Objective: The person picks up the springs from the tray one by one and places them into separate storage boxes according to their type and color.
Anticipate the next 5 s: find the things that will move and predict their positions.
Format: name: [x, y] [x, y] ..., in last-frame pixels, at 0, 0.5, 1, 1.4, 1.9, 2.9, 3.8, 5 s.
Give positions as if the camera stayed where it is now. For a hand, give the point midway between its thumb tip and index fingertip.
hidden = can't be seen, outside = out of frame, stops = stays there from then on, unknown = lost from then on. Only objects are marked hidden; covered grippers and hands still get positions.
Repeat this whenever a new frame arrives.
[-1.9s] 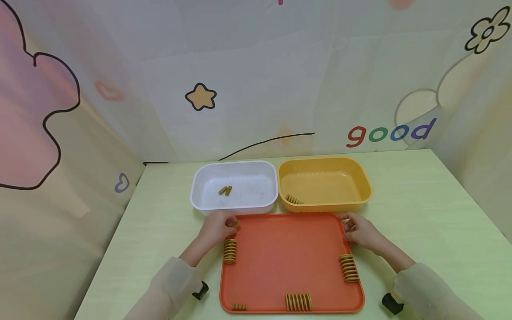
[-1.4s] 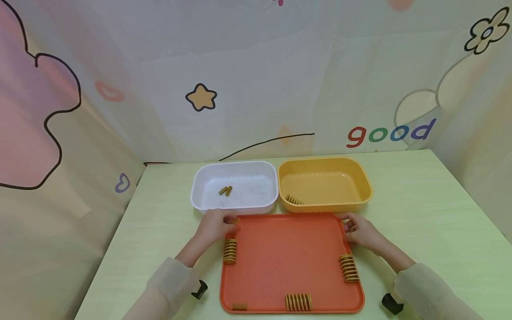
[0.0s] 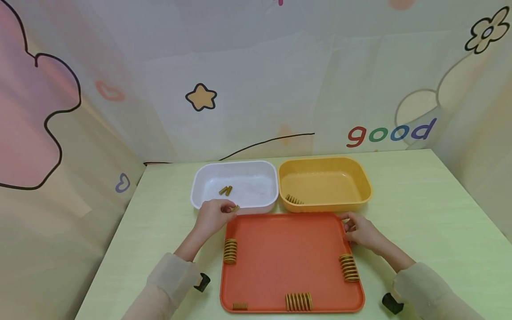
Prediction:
small yellow spring: [235, 209] [235, 203] [235, 198] [235, 196] [234, 193] [234, 187] stops
left hand: [241, 208] [240, 202] [240, 198] [240, 196] [239, 193] [239, 188] stops

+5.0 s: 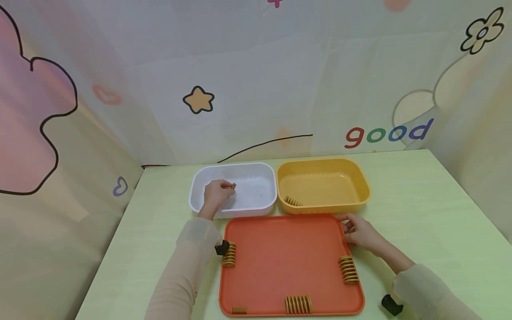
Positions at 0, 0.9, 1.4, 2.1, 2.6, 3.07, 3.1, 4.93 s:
left hand: [238, 187] [239, 189] [238, 191] [235, 189] [232, 191] [233, 195] [233, 195] [231, 221]

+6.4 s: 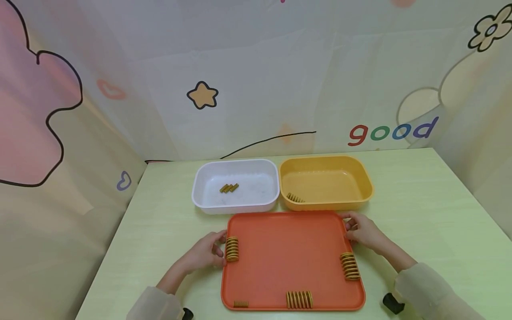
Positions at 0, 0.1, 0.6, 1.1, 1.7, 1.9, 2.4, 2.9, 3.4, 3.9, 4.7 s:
right hand: [338, 221] [338, 221] [338, 221] [337, 222] [339, 224] [335, 222] [324, 223] [318, 222] [309, 220] [300, 220] [283, 224]

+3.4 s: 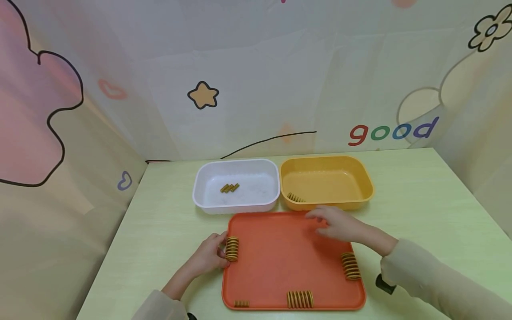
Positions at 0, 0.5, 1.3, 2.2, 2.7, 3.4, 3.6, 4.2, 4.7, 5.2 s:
right hand: [310, 220] [300, 220] [284, 224] [269, 226] [261, 228] [249, 236] [246, 237] [239, 239] stops

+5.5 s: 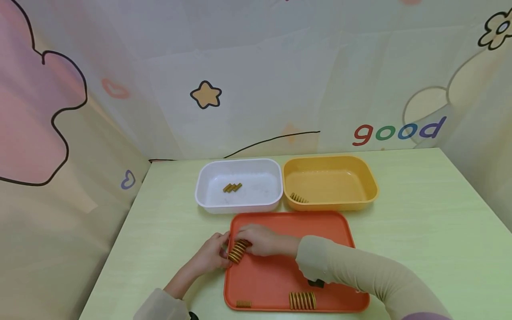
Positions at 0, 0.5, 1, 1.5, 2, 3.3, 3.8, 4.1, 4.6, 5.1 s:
large yellow spring: [238, 251] [240, 250] [245, 241] [247, 234] [253, 226] [270, 204] [278, 196] [282, 193] [289, 189] [294, 183]
right hand: [245, 242] [247, 243] [251, 236] [255, 229] [259, 220] [275, 202] [283, 194] [286, 191] [291, 187] [297, 182]

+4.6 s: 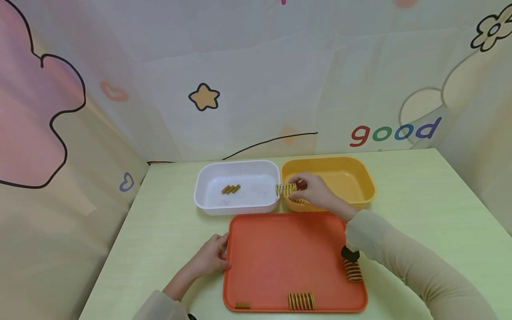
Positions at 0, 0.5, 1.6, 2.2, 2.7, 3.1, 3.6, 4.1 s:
large yellow spring: [287, 189] [292, 184] [295, 181] [296, 182] [297, 182] [297, 181] [295, 185] [295, 187]
right hand: [289, 188] [295, 183] stops

